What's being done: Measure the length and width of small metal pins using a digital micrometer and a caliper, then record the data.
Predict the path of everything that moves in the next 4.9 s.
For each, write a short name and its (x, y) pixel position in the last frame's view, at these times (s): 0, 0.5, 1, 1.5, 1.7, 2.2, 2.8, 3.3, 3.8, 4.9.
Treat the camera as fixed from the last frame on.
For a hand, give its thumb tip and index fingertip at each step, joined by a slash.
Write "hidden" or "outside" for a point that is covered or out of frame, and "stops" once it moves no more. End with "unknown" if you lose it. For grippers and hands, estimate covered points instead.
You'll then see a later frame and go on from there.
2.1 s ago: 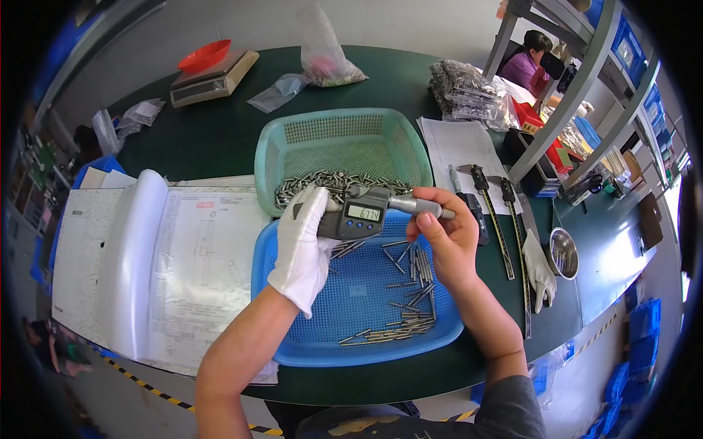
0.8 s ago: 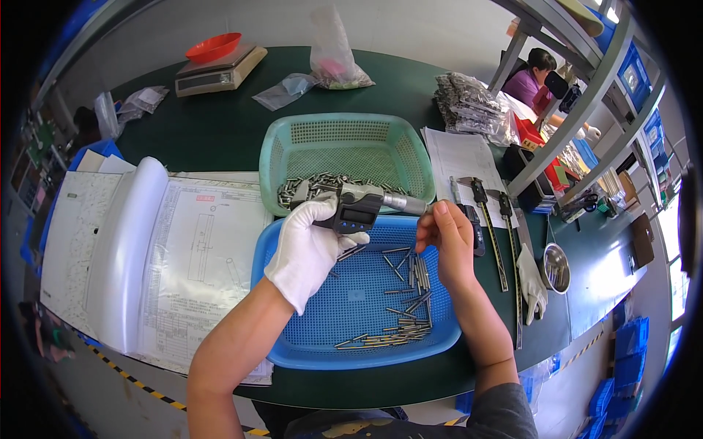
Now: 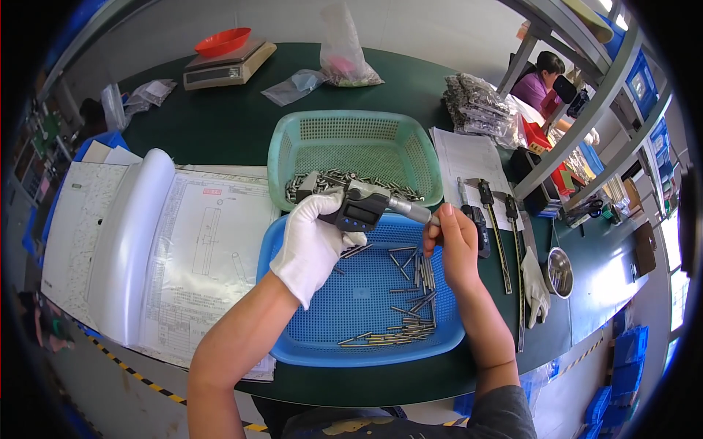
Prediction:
grey digital micrometer: (361, 209) (358, 204) (359, 205) (359, 206) (359, 207) (359, 207) (357, 206) (357, 208) (358, 207) (402, 222)
left hand: (334, 197)/(351, 193) (329, 193)/(349, 189) (332, 194)/(349, 190) (330, 195)/(350, 190) (331, 196)/(349, 191) (333, 194)/(348, 190) (332, 191)/(349, 192) (331, 193)/(348, 192) (331, 192)/(348, 191) (382, 223)/(388, 216)
right hand: (445, 206)/(432, 218) (442, 208)/(431, 213) (437, 213)/(425, 217) (434, 216)/(428, 219) (433, 217)/(428, 221) (436, 216)/(430, 223) (430, 219)/(429, 223) (429, 213)/(425, 221) (429, 217)/(422, 229) (405, 246)/(397, 216)

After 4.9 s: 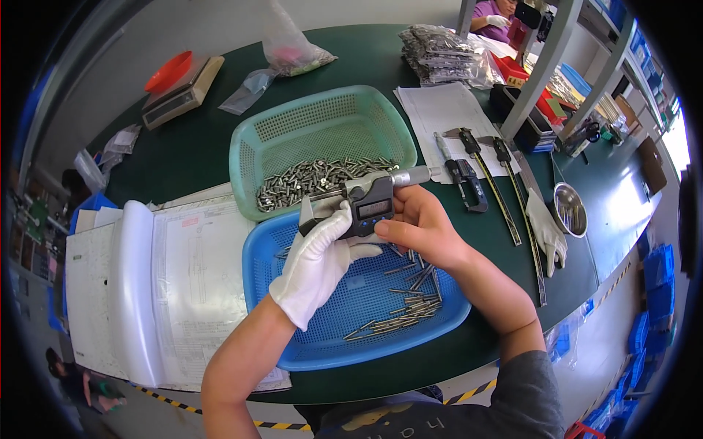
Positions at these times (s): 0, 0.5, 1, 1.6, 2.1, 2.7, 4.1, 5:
grey digital micrometer: (370, 203) (377, 201) (375, 205) (358, 206) (345, 209) (344, 210) (372, 210) (359, 205)
left hand: (345, 211)/(354, 199) (356, 217)/(363, 202) (353, 223)/(364, 210) (329, 213)/(340, 205) (309, 208)/(329, 211) (309, 209)/(326, 213) (341, 215)/(355, 211) (324, 210)/(339, 207)
right hand: (379, 228)/(367, 196) (382, 223)/(380, 201) (382, 236)/(379, 209) (414, 175)/(402, 171) (403, 189)/(395, 170) (396, 190)/(391, 182) (372, 238)/(365, 234) (413, 171)/(404, 176)

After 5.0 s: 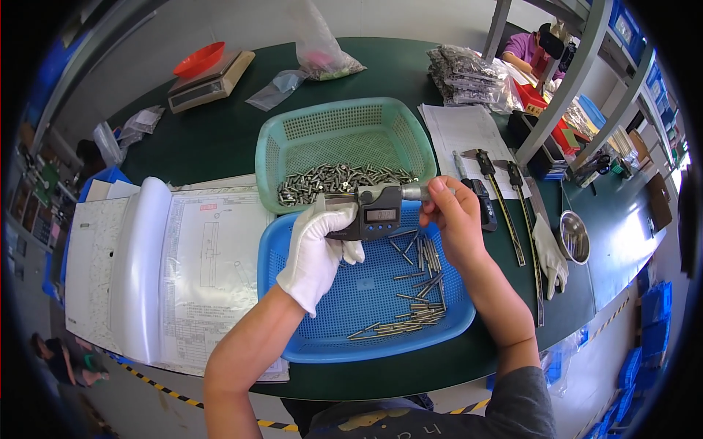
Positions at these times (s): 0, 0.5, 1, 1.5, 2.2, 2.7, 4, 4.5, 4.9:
left hand: (346, 209)/(360, 209) (357, 212)/(369, 209) (360, 214)/(370, 209) (343, 201)/(359, 201) (356, 211)/(368, 209) (355, 209)/(365, 206) (343, 208)/(358, 206) (359, 211)/(369, 208) (350, 208)/(365, 205)
right hand: (433, 183)/(423, 188) (385, 240)/(381, 229) (388, 239)/(383, 225) (434, 179)/(424, 174) (387, 238)/(384, 227) (390, 232)/(387, 226) (433, 180)/(421, 199) (387, 236)/(385, 230) (410, 202)/(404, 208)

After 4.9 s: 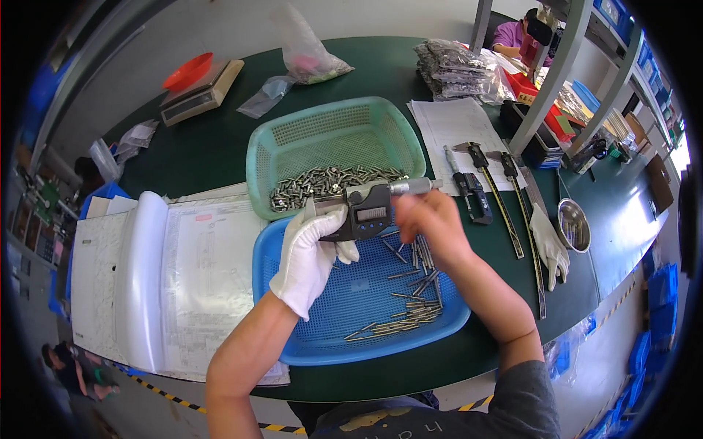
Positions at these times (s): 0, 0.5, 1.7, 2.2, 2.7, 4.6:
grey digital micrometer: (369, 209) (367, 209) (356, 196) (357, 202) (358, 202) (424, 205)
left hand: (338, 210)/(354, 206) (334, 206)/(346, 208) (321, 198)/(329, 200) (320, 201)/(333, 201) (323, 201)/(334, 201) (384, 260)/(378, 261)
right hand: (398, 200)/(394, 207) (432, 201)/(440, 187) (432, 166)/(420, 176) (427, 170)/(419, 182) (418, 182)/(413, 183) (463, 155)/(414, 180)

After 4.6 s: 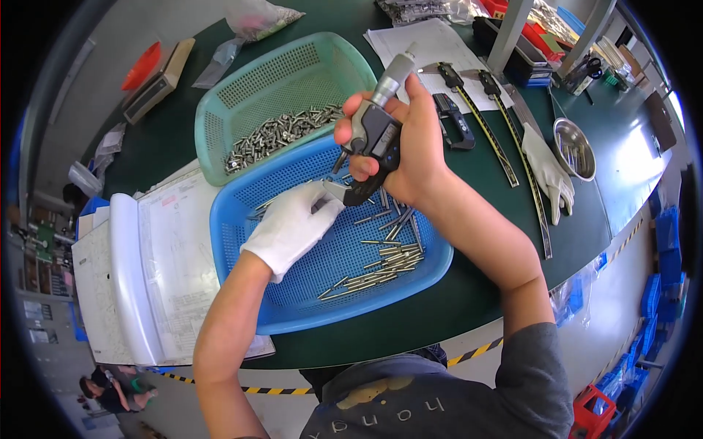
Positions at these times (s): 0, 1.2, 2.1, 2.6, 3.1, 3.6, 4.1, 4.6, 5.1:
grey digital micrometer: (373, 134) (388, 136) (386, 137) (381, 136) stops
slim metal pin: hidden (314, 164) (314, 173) (314, 174) (313, 174) (313, 174) (317, 173) (325, 176) (326, 177)
left hand: (346, 205)/(344, 207) (316, 165)/(317, 164) (321, 173)/(319, 170) (321, 175)/(319, 171) (319, 174)/(318, 170) (319, 175)/(318, 172) (310, 167)/(315, 168) (289, 151)/(306, 159) (292, 153)/(309, 160)

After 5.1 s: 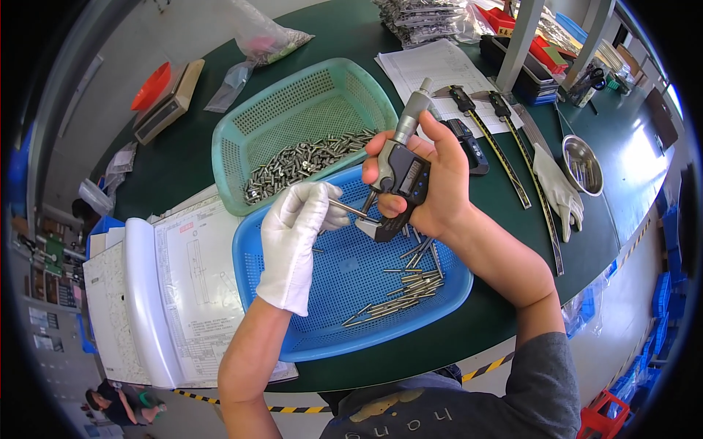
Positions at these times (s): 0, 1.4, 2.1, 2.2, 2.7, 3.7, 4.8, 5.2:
grey digital micrometer: (402, 173) (401, 173) (400, 170) (404, 168) (414, 164) (434, 133) (417, 163) (410, 164)
slim metal pin: (351, 211) (354, 211) (364, 214) (371, 213) hidden hidden (374, 203) (370, 205)
left hand: (318, 188)/(334, 194) (328, 193)/(339, 198) (349, 203)/(353, 201) (353, 203)/(357, 200) (348, 190)/(361, 188) (370, 200)/(380, 197) (366, 191)/(371, 185) (363, 196)/(366, 186)
right hand: (427, 110)/(375, 148) (427, 110)/(370, 147) (430, 107)/(375, 147) (433, 108)/(376, 143) (437, 107)/(387, 136) (437, 100)/(405, 119) (444, 112)/(392, 137) (438, 109)/(382, 138)

